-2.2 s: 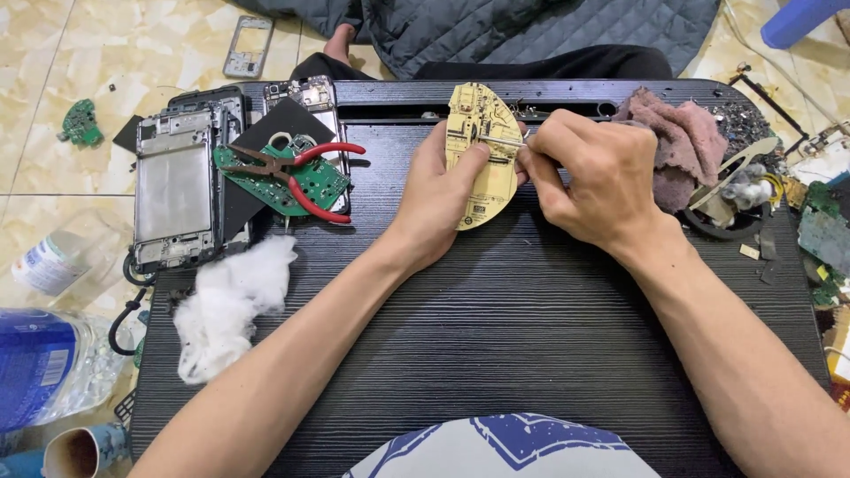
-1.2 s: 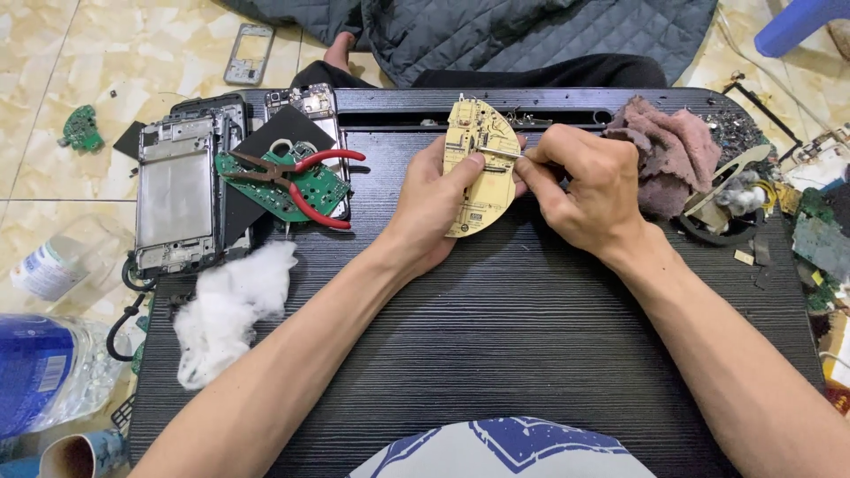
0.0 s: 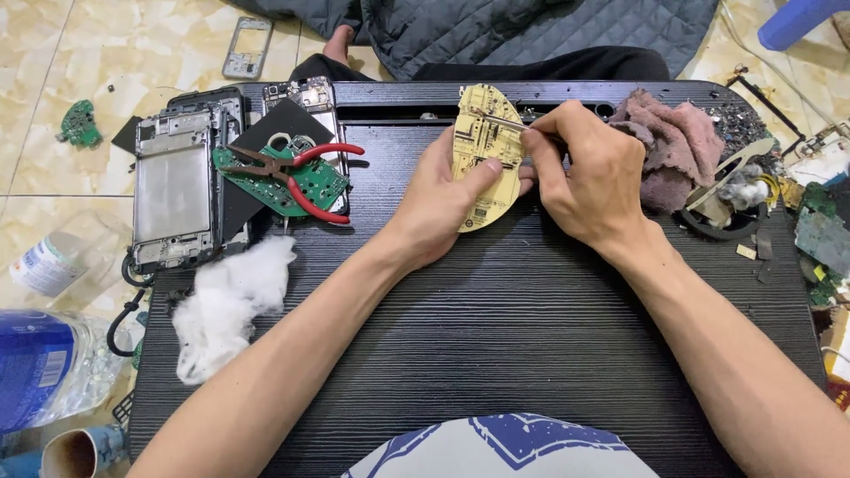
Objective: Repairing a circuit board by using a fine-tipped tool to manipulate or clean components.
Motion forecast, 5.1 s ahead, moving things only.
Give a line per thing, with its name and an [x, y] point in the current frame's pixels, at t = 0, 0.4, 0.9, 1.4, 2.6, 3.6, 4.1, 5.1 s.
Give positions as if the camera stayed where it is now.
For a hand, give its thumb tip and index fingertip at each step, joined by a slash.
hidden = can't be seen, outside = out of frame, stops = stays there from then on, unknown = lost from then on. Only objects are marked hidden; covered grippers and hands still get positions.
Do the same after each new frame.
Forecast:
yellow and green circuit board: [486, 158] [490, 159] [486, 159] [485, 161] [479, 166] [486, 178] [484, 176] [481, 167]
left hand: [504, 164]/[502, 126] [508, 166]/[508, 133] [502, 163]/[503, 135] [499, 165]/[500, 133] [496, 161]/[501, 134] [511, 173]/[513, 141] [504, 173]/[507, 142] [496, 155]/[496, 116]
right hand: [527, 126]/[534, 131] [530, 123]/[536, 130] [528, 128]/[539, 136] [515, 138]/[534, 144] [515, 134]/[508, 128] [518, 130]/[521, 139] [516, 137]/[519, 149] [525, 129]/[527, 119]

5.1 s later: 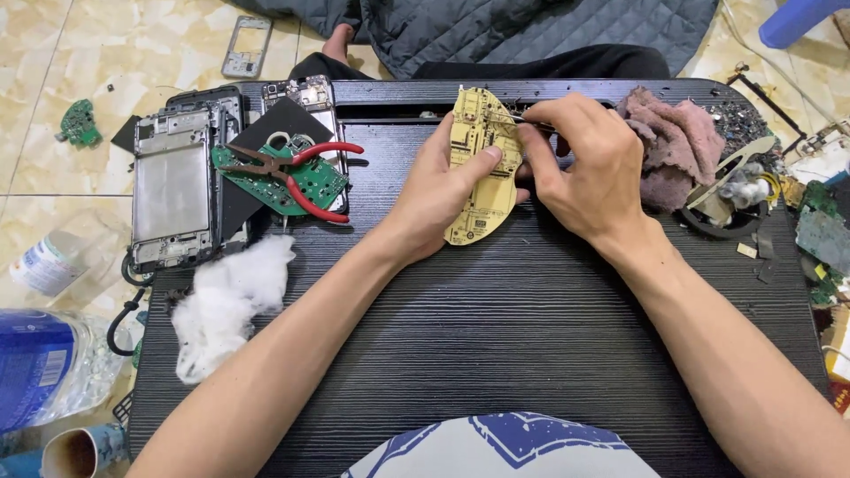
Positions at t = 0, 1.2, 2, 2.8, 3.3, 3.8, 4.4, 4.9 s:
left hand: [496, 154]/[497, 115] [506, 166]/[495, 115] [503, 159]/[479, 115] [508, 160]/[487, 118] [494, 145]/[502, 122] [482, 112]/[480, 94] [529, 155]/[469, 112] [531, 165]/[484, 118]

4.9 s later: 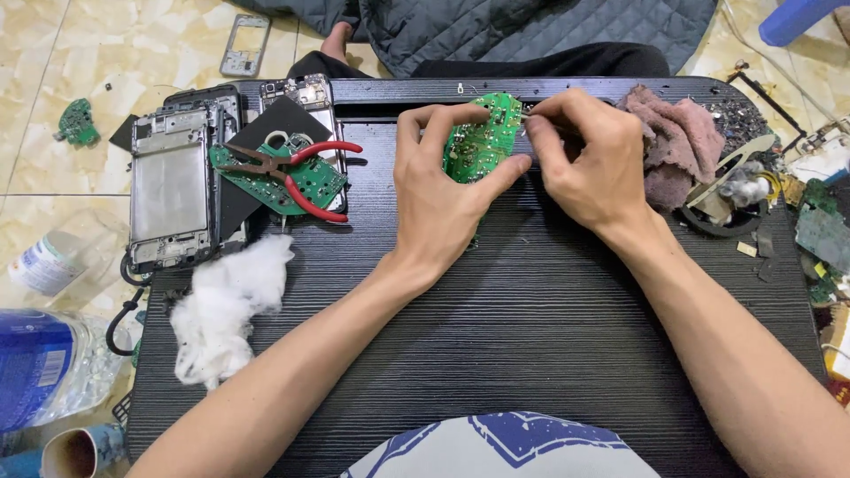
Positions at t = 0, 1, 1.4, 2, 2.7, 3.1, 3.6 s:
yellow and green circuit board: [478, 162] [466, 172] stops
metal tweezers: [529, 117] [524, 123] [518, 129] [519, 132] [514, 131] stops
left hand: [531, 162]/[484, 114] [489, 151]/[461, 119] [490, 158]/[467, 114] stops
right hand: [534, 115]/[530, 118] [530, 125]/[531, 118] [525, 124]/[527, 126] [528, 129]/[529, 133] [525, 125]/[531, 133] stops

